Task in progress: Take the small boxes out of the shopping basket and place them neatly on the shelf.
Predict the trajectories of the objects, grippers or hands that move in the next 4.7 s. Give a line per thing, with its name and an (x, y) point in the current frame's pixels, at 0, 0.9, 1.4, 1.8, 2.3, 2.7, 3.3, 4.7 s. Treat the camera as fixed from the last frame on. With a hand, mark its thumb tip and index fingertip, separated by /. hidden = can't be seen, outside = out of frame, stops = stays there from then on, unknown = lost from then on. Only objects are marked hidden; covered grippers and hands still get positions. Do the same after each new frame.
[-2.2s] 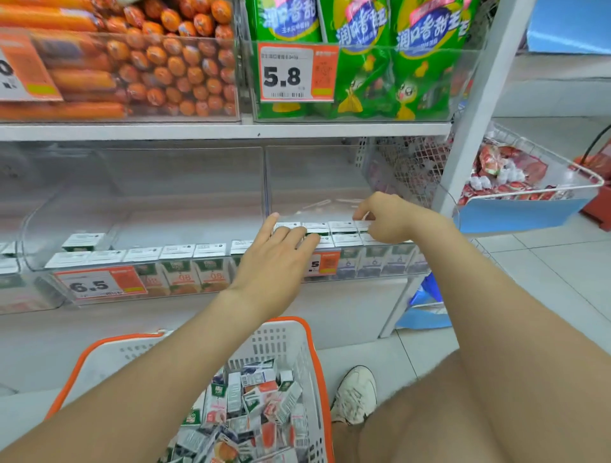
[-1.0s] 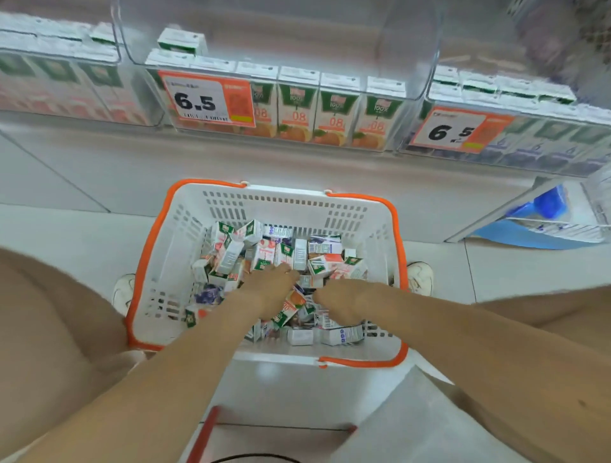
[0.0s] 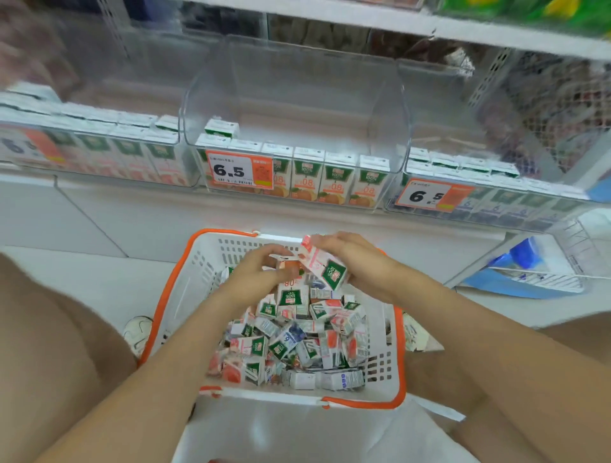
pink peach juice box: (324, 265) (130, 87) (69, 64) (48, 93) stops
orange juice box: (291, 288) (96, 127) (84, 148) (75, 146) (115, 126) (220, 81) (245, 131) (247, 133)
left hand: (299, 265)/(295, 253) (96, 97)/(98, 99) (66, 117)/(66, 122) (57, 117)/(57, 114) (106, 89)/(106, 81) (196, 90)/(195, 83) (205, 150)/(205, 147) (228, 303)/(228, 280)
right hand: (303, 244)/(311, 252) (132, 105)/(136, 62) (69, 58)/(78, 51) (59, 89)/(75, 97) (110, 102)/(99, 61) (224, 79)/(230, 76) (250, 124)/(250, 128) (296, 333)/(278, 314)

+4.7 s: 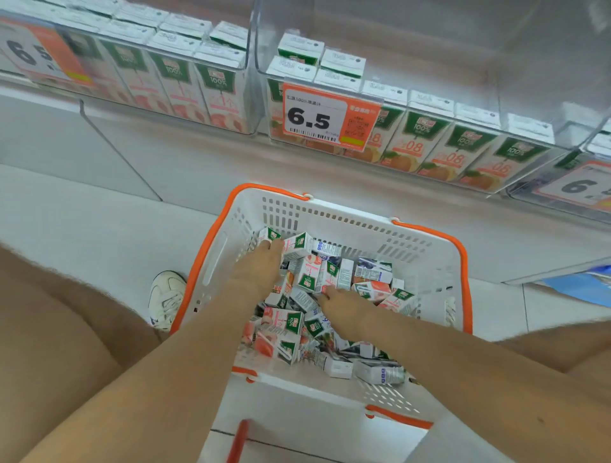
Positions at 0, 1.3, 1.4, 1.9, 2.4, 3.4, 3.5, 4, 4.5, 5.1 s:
purple grape juice box: hidden (458, 193) (501, 205) outside outside outside outside hidden hidden hidden
pink peach juice box: hidden (371, 206) (399, 198) outside outside outside (599, 75) outside outside outside
left hand: (272, 274)/(273, 249) (361, 217)/(369, 186) (387, 205)/(401, 175) outside outside outside outside/(609, 42) outside (127, 79)/(109, 28) (103, 47)/(106, 9)
right hand: (343, 317)/(324, 292) (441, 204)/(443, 189) (446, 206)/(461, 173) outside outside outside outside/(596, 79) outside outside outside

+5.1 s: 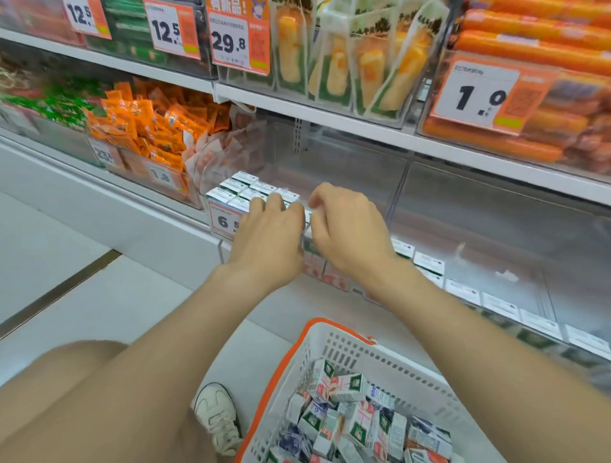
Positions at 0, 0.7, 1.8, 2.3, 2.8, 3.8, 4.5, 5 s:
pink peach juice box: hidden hidden (333, 398) (388, 325) (413, 314) (313, 195) (308, 214) (307, 205)
pink peach juice box: hidden hidden (375, 411) (439, 338) (452, 334) (352, 194) (326, 212) (330, 212)
left hand: (289, 242)/(295, 222) (299, 422)/(309, 422) (352, 403)/(349, 384) (407, 328)/(417, 316) (430, 358)/(453, 324) (299, 188)/(323, 172) (310, 215)/(317, 213) (347, 378)/(355, 370)
right hand: (323, 211)/(315, 207) (366, 439)/(371, 451) (398, 404)/(388, 398) (472, 380)/(464, 340) (467, 309)/(497, 325) (358, 197)/(364, 170) (348, 215)/(344, 214) (396, 392)/(399, 400)

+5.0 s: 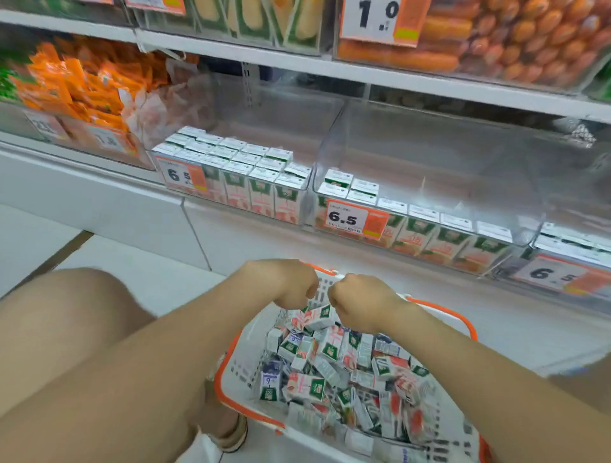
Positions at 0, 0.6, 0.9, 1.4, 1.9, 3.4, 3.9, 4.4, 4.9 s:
pink peach juice box: (318, 318) (318, 318) (325, 313) (326, 326) (324, 322) (295, 179) (311, 129) (311, 156) (311, 156)
purple grape juice box: (349, 323) (349, 323) (345, 320) (340, 318) (353, 313) (351, 191) (367, 161) (378, 165) (463, 174)
left hand: (302, 295)/(312, 291) (295, 327)/(326, 307) (308, 330)/(328, 310) (318, 334)/(329, 310) (325, 313)/(323, 314) (314, 140)/(282, 173) (312, 131)/(308, 144) (278, 162)/(313, 152) (453, 180)/(458, 168)
right hand: (346, 301)/(349, 307) (366, 335)/(368, 335) (352, 328)/(352, 326) (343, 312)/(349, 325) (367, 304)/(363, 314) (344, 178)/(355, 162) (361, 151)/(376, 134) (374, 155)/(386, 138) (474, 154)/(469, 145)

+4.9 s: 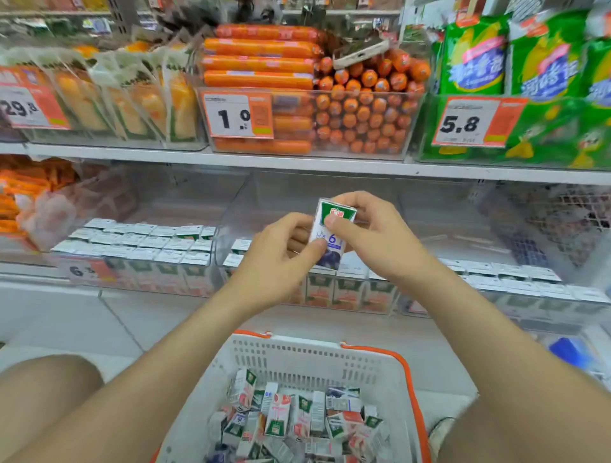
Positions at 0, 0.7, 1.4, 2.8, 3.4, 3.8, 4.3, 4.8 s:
purple grape juice box: (330, 234) (571, 247) hidden hidden (582, 280) stops
purple grape juice box: hidden hidden hidden hidden (348, 455) (380, 378) (465, 235) (421, 242)
purple grape juice box: hidden hidden hidden hidden outside (347, 401) (398, 293) (412, 263)
left hand: (322, 241)/(325, 229) (509, 295)/(509, 275) (484, 295)/(504, 279) outside outside (333, 378)/(350, 362) (381, 267)/(405, 254) (399, 235)/(418, 224)
right hand: (327, 219)/(329, 209) (581, 253)/(574, 225) (563, 278)/(545, 277) outside (350, 437)/(342, 414) (379, 349)/(367, 352) (478, 206)/(465, 194) (424, 243)/(412, 235)

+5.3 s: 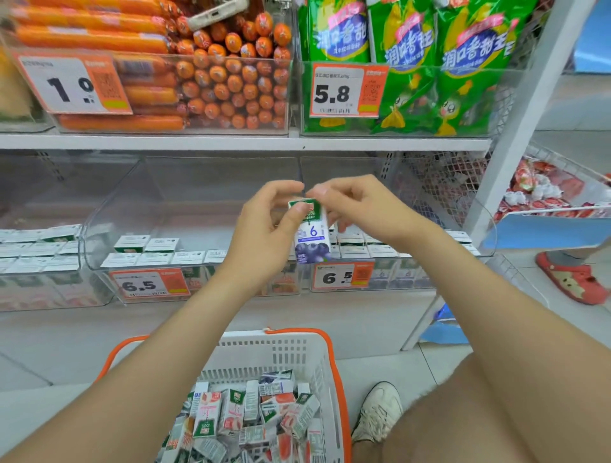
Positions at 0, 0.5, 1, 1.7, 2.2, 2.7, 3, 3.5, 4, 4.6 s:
purple grape juice box: (310, 230) (355, 213) (344, 229) (344, 229) (344, 229) (344, 229) (344, 229) (344, 229) hidden hidden
pink peach juice box: (207, 414) (207, 414) (207, 414) (208, 414) (209, 413) (207, 415) (198, 374) (143, 340) outside outside
pink peach juice box: hidden hidden hidden hidden hidden (269, 392) (251, 358) (182, 330) outside outside
left hand: (300, 203)/(301, 188) (320, 260)/(308, 218) (289, 267)/(299, 230) (206, 406)/(218, 400) (193, 441)/(204, 388) (224, 442)/(196, 409) (221, 380)/(198, 343) (156, 324)/(165, 315) outside outside
right hand: (317, 189)/(308, 201) (354, 217)/(349, 202) (354, 213)/(345, 215) (303, 393)/(302, 403) (284, 435)/(295, 397) (271, 425)/(269, 368) (250, 395)/(247, 326) (168, 393)/(169, 295) (6, 233)/outside outside

